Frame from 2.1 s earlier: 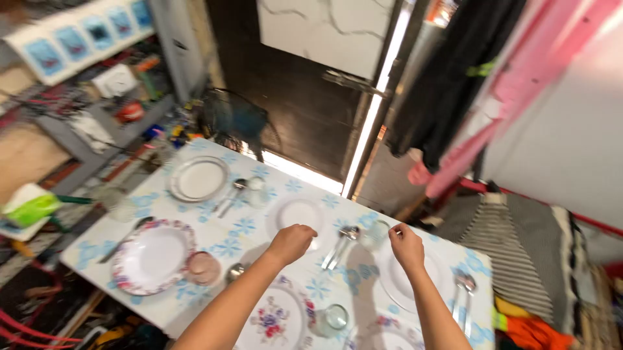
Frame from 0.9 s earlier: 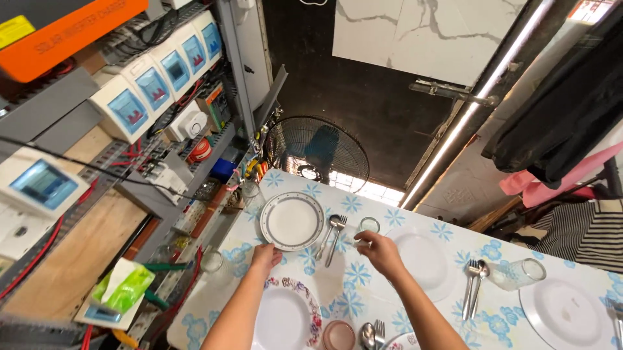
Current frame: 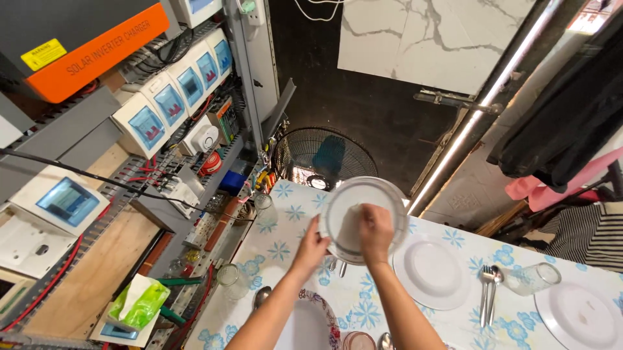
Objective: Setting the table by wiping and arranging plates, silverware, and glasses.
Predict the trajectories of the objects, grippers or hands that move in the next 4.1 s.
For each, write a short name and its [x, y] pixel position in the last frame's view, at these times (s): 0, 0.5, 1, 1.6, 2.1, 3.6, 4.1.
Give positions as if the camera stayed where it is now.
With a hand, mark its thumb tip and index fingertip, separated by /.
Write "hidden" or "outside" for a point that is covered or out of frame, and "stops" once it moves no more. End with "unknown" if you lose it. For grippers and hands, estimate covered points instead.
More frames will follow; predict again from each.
cream plate with gray patterned rim: [363, 220] [402, 244] [425, 250] [444, 252] [445, 254] [464, 272] [481, 286]
small white tissue wad: [356, 210] hidden hidden hidden hidden hidden [462, 217]
left hand: [329, 237]/[323, 214] [355, 250]/[355, 219] [370, 252]/[366, 218] [385, 253]/[381, 218] [384, 255]/[379, 220] [403, 267]/[398, 230] [409, 277]/[412, 235]
right hand: [362, 212]/[364, 205] [392, 230]/[389, 214] [401, 256]/[396, 239] [437, 270]/[432, 260] [421, 292]/[415, 284] [480, 259]/[478, 251] [469, 233]/[463, 215]

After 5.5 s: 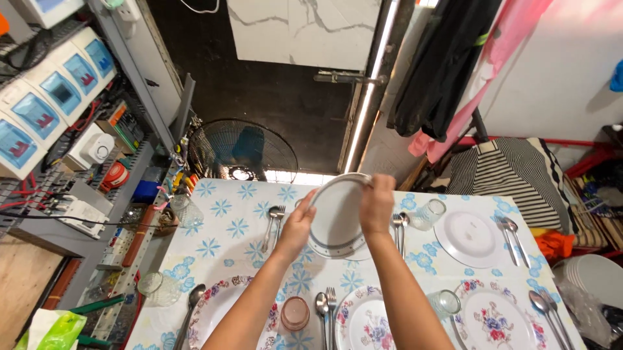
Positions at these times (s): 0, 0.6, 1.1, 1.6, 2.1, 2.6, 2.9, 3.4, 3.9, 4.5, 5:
cream plate with gray patterned rim: [341, 215] [329, 196] [340, 201] [343, 197] [359, 215] [342, 193] [341, 204] [339, 197] [345, 208] [349, 222] [324, 199]
left hand: [314, 207]/[317, 190] [291, 196]/[296, 181] [301, 200]/[305, 185] [300, 194]/[307, 179] [318, 202]/[324, 190] [299, 194]/[302, 180] [298, 198]/[303, 189] [295, 197]/[300, 185] [301, 203]/[306, 191] [309, 205]/[316, 193] [291, 191]/[292, 180]
right hand: [369, 188]/[372, 183] [353, 222]/[349, 215] [362, 182]/[362, 177] [350, 194]/[347, 183] [357, 192]/[356, 175] [379, 195]/[377, 188] [312, 228]/[310, 223] [329, 226]/[322, 214] [309, 236]/[310, 231] [330, 195]/[321, 182] [310, 243]/[304, 228]

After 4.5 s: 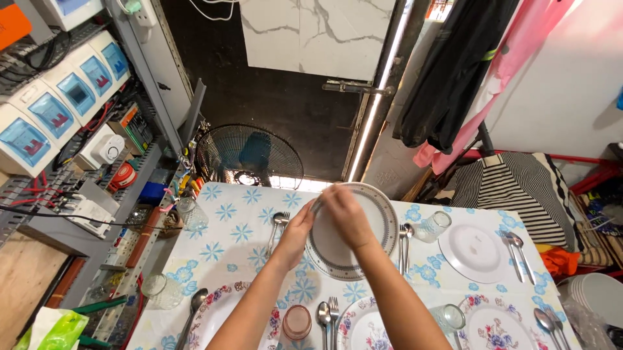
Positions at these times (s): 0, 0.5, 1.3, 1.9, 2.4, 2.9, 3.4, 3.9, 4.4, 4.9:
cream plate with gray patterned rim: [351, 230] [327, 206] [307, 205] [330, 212] [318, 203] [328, 220] [318, 200] [305, 203] [257, 213] [233, 232]
left hand: [311, 212]/[319, 200] [294, 198]/[296, 187] [266, 201]/[273, 196] [288, 199]/[295, 194] [272, 196]/[280, 192] [299, 206]/[308, 201] [283, 198]/[289, 192] [259, 197]/[268, 189] [215, 213]/[219, 206] [203, 243]/[206, 238]
right hand: [333, 203]/[325, 190] [312, 250]/[306, 235] [372, 204]/[370, 203] [330, 211]/[326, 197] [314, 223]/[309, 206] [334, 201]/[327, 186] [299, 216]/[296, 198] [337, 191]/[337, 175] [293, 212]/[284, 203] [292, 249]/[289, 244]

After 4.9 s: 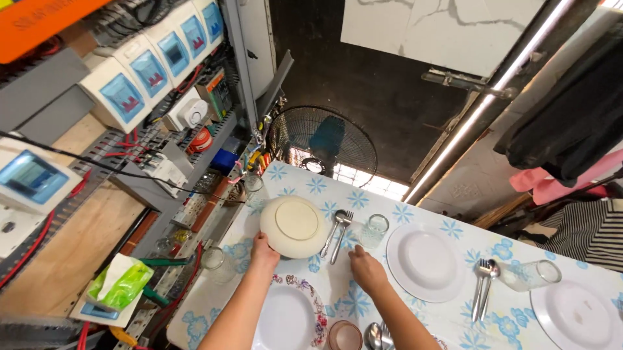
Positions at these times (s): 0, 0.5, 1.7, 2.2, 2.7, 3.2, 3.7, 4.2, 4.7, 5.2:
cream plate with gray patterned rim: [294, 227] [302, 215] [283, 233] stops
deep white plate with floral rim: [284, 315] [284, 315] [277, 304] [335, 345] [330, 345] [298, 328] [279, 322] outside [285, 320] outside
left hand: [263, 229]/[267, 225] [282, 226]/[284, 227] [246, 272]/[243, 268] [269, 320]/[273, 310] [268, 308]/[273, 291] [239, 301]/[247, 285] [225, 292]/[239, 277] [263, 307]/[276, 287] [230, 287]/[244, 271] [245, 305]/[261, 292]
right hand: [355, 263]/[352, 256] [359, 270]/[353, 253] [370, 299]/[369, 288] outside/[313, 330] outside/[309, 330] outside/[277, 344] outside/[270, 349] [259, 346]/[264, 302] outside/[280, 342] [326, 324]/[345, 292]

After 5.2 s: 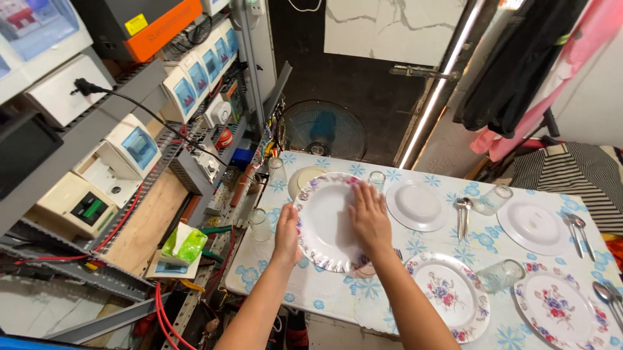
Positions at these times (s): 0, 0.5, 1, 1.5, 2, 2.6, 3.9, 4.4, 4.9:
deep white plate with floral rim: [337, 222] [331, 211] [322, 211] [339, 222] [322, 214] [346, 215] [330, 211] [335, 231] [314, 230]
left hand: [293, 208]/[301, 200] [285, 206]/[291, 202] [279, 204]/[287, 197] [293, 211]/[302, 205] [284, 203]/[296, 205] [302, 208]/[311, 203] [288, 211]/[303, 206] [304, 205]/[312, 206] [275, 224]/[283, 220]
right hand: [350, 205]/[358, 183] [297, 237]/[291, 214] [333, 232]/[338, 214] [326, 223]/[336, 200] [349, 223]/[337, 216] [341, 218]/[351, 199] [328, 253]/[322, 240] [325, 214]/[327, 189] [328, 252]/[321, 244]

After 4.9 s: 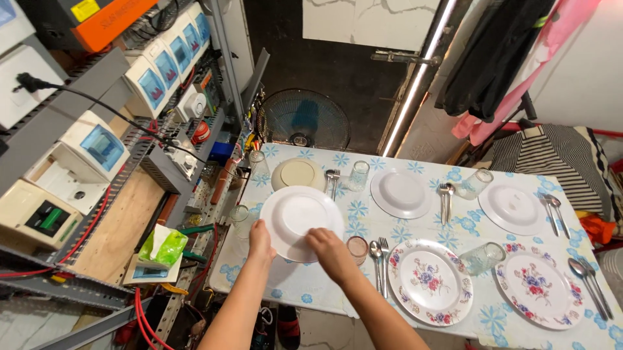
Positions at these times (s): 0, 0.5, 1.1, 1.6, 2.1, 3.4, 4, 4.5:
deep white plate with floral rim: [302, 223] [301, 250] [297, 250] [304, 249] stops
flat plate with floral center and rim: [430, 282] [430, 282] [430, 282] [430, 282] [425, 284] [454, 223] [467, 233] [475, 234]
left hand: [262, 218]/[270, 213] [267, 253]/[270, 251] [281, 260]/[261, 260] [374, 255]/[378, 250] [402, 318]/[420, 303] [422, 231]/[410, 212] [431, 233]/[420, 215] [437, 234]/[428, 217]
right hand: [315, 246]/[308, 238] [356, 249]/[350, 244] [424, 249]/[419, 244] [468, 276]/[463, 267] [507, 269]/[500, 263] [482, 237]/[492, 212] [483, 238]/[496, 209] [485, 249]/[493, 220]

